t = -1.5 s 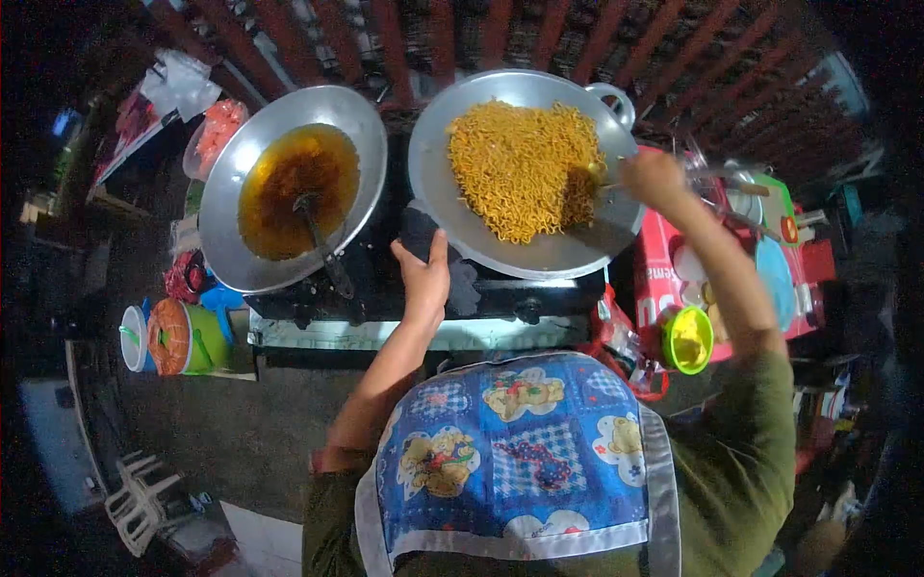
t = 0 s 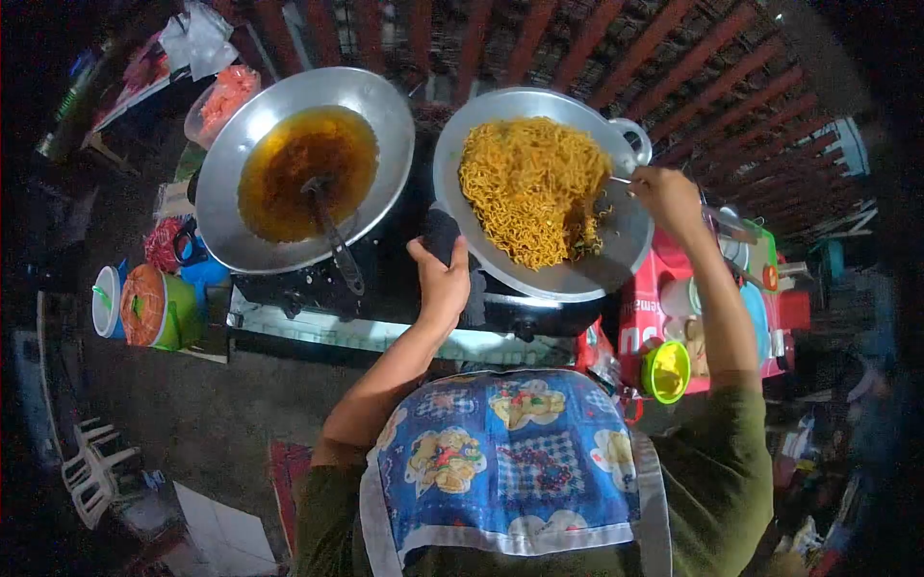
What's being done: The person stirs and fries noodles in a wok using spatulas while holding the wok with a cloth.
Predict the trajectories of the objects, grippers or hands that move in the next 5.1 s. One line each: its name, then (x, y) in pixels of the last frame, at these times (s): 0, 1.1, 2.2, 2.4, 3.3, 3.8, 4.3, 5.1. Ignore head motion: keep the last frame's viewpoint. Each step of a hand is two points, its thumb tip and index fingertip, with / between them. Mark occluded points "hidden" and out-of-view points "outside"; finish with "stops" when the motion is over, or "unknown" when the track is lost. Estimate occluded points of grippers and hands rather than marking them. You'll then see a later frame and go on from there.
long metal spatula: (622, 180) (633, 172) (625, 143) (632, 140) (630, 152) (578, 165) (622, 140) (627, 180)
right hand: (636, 188)/(634, 180) (644, 172)/(644, 165) (652, 146)/(647, 135) (669, 145)/(667, 137) (657, 160)/(657, 152) (578, 173)/(575, 166) (658, 148)/(650, 140) (631, 177)/(631, 172)

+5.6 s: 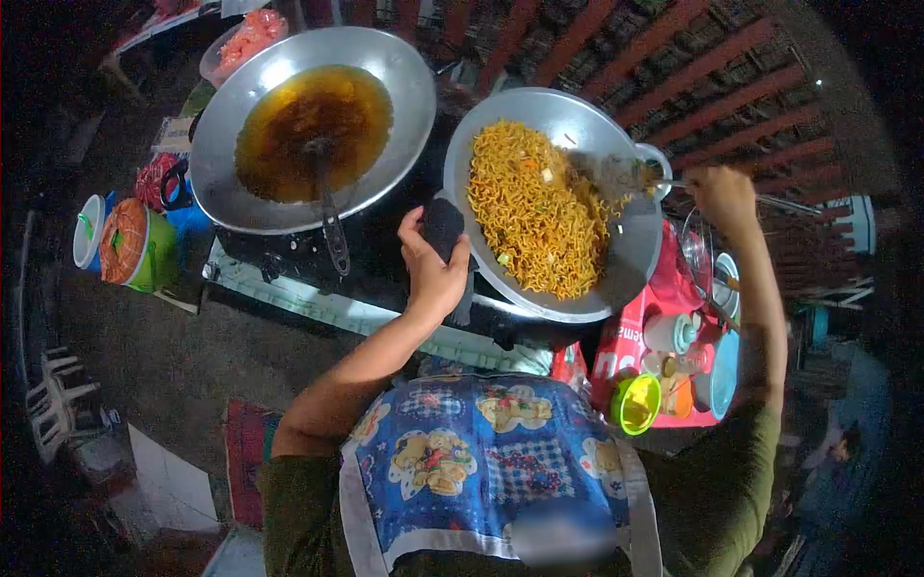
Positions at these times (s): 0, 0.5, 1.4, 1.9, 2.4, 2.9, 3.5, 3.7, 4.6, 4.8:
long metal spatula: (661, 182) (636, 191) (609, 242) (667, 196) (642, 252) (641, 219) (652, 262) (572, 244) (656, 206) (649, 267)
left hand: (462, 239)/(418, 211) (463, 240)/(418, 208) (463, 238)/(431, 228) (462, 243)/(418, 234) (467, 240)/(436, 229) (471, 241)/(429, 230) (467, 239)/(439, 229) (474, 242)/(427, 229) (471, 243)/(427, 228) (470, 243)/(435, 230)
right hand: (695, 183)/(699, 183) (650, 197)/(652, 190) (613, 236)/(613, 229) (694, 212)/(695, 207) (668, 249)/(669, 244) (650, 226)/(652, 220) (671, 262)/(675, 253) (578, 255)/(581, 248) (689, 218)/(686, 213) (668, 263)/(673, 250)

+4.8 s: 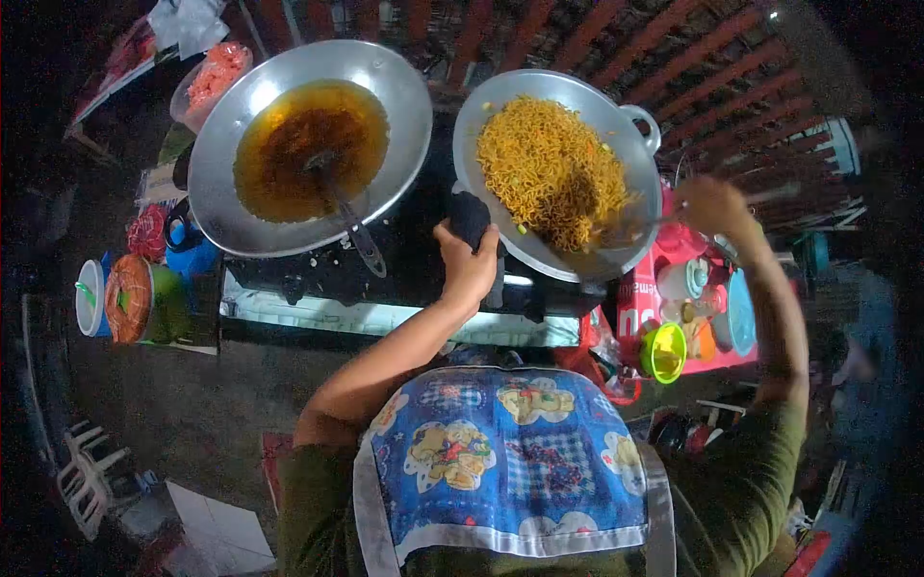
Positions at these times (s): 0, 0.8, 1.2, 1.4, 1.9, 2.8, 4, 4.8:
long metal spatula: (657, 219) (646, 185) (651, 235) (545, 196) (612, 208) (581, 212) (631, 195) (681, 182)
right hand: (673, 213)/(676, 200) (671, 191)/(673, 191) (672, 233)/(675, 222) (562, 214)/(566, 208) (636, 230)/(634, 221) (596, 224)/(597, 218) (641, 203)/(643, 198) (699, 182)/(700, 175)

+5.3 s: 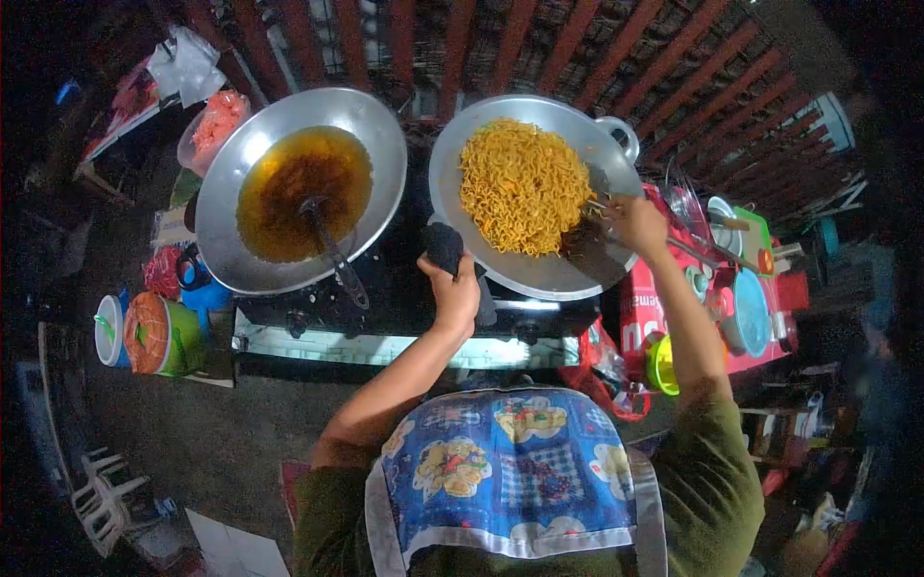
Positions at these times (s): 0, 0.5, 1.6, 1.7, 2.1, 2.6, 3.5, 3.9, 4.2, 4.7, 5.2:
long metal spatula: (601, 208) (626, 173) (628, 154) (629, 153) (606, 140) (610, 143) (621, 162) (620, 137) (567, 169) (640, 154) (597, 195)
right hand: (613, 213)/(615, 207) (655, 184)/(654, 178) (652, 164)/(654, 163) (655, 157)/(652, 151) (628, 136)/(627, 135) (627, 145)/(624, 139) (636, 164)/(637, 159) (646, 134)/(638, 129) (575, 174)/(572, 170) (661, 149)/(663, 144) (599, 194)/(597, 189)

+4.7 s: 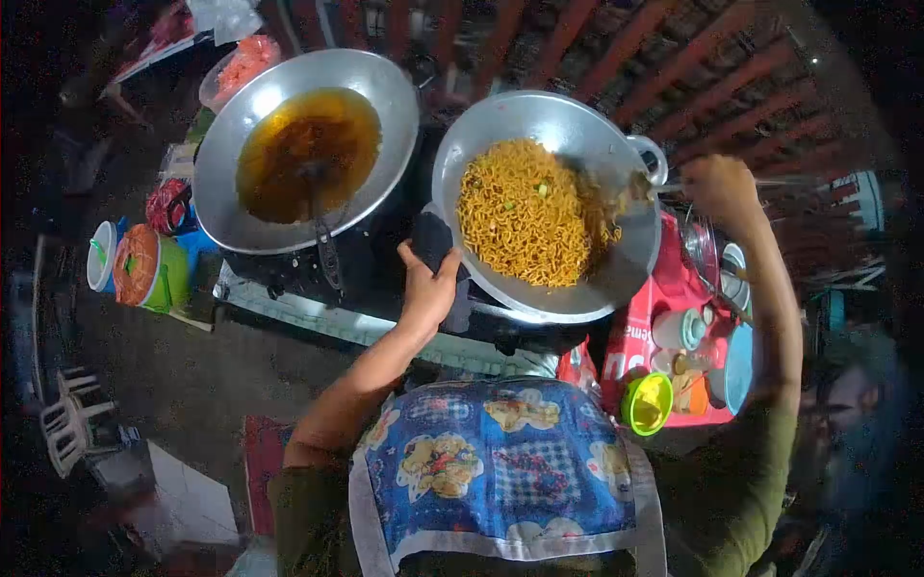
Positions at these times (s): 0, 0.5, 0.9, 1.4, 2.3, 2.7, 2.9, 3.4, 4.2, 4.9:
long metal spatula: (667, 186) (612, 219) (642, 191) (597, 192) (573, 244) (634, 214) (651, 191) (595, 220) (618, 306) (618, 306)
dark grey cloth: (433, 244) (436, 244) (435, 245) (435, 245) (437, 247) (439, 248) (437, 249) (395, 290) (363, 404) (368, 409)
left hand: (452, 251)/(414, 240) (457, 250)/(407, 239) (457, 250)/(426, 238) (455, 248)/(422, 236) (461, 251)/(413, 236) (457, 253)/(419, 241) (459, 255)/(419, 243) (408, 292)/(396, 270) (360, 411)/(360, 395) (363, 421)/(378, 396)
right hand: (691, 186)/(694, 181) (613, 217)/(613, 212) (668, 196)/(668, 187) (610, 200)/(608, 196) (571, 252)/(580, 247) (641, 224)/(644, 217) (668, 206)/(671, 195) (611, 257)/(613, 241) (381, 420)/(378, 410) (378, 419)/(367, 399)

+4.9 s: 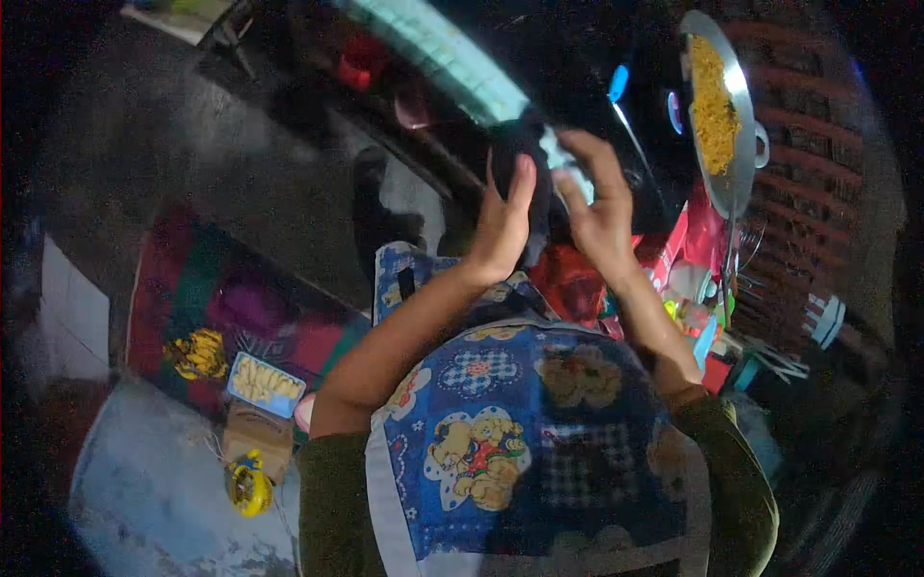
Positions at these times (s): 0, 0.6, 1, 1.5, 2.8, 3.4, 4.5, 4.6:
long metal spatula: (732, 216) (739, 153) (755, 166) (737, 140) (769, 133) (760, 163) (770, 133) (776, 137)
dark grey cloth: (520, 156) (661, 101) (689, 83) (706, 162) (711, 101) (689, 114) (741, 137) (751, 143)
blue silicone spatula: (618, 84) (618, 84) (618, 84) (618, 84) (697, 127) (755, 297) (760, 183) (759, 186)
left hand: (530, 163)/(529, 150) (653, 47)/(666, 94) (700, 34)/(690, 73) (742, 186)/(698, 160) (722, 112)/(712, 104) (730, 90)/(742, 95) (766, 84)/(761, 102) (773, 84)/(771, 108)
right hand: (563, 170)/(565, 133) (746, 174)/(747, 167) (779, 190)/(778, 174) (754, 156)/(750, 141) (662, 158)/(654, 152) (698, 320)/(697, 311) (737, 251)/(752, 232) (737, 250)/(751, 230)

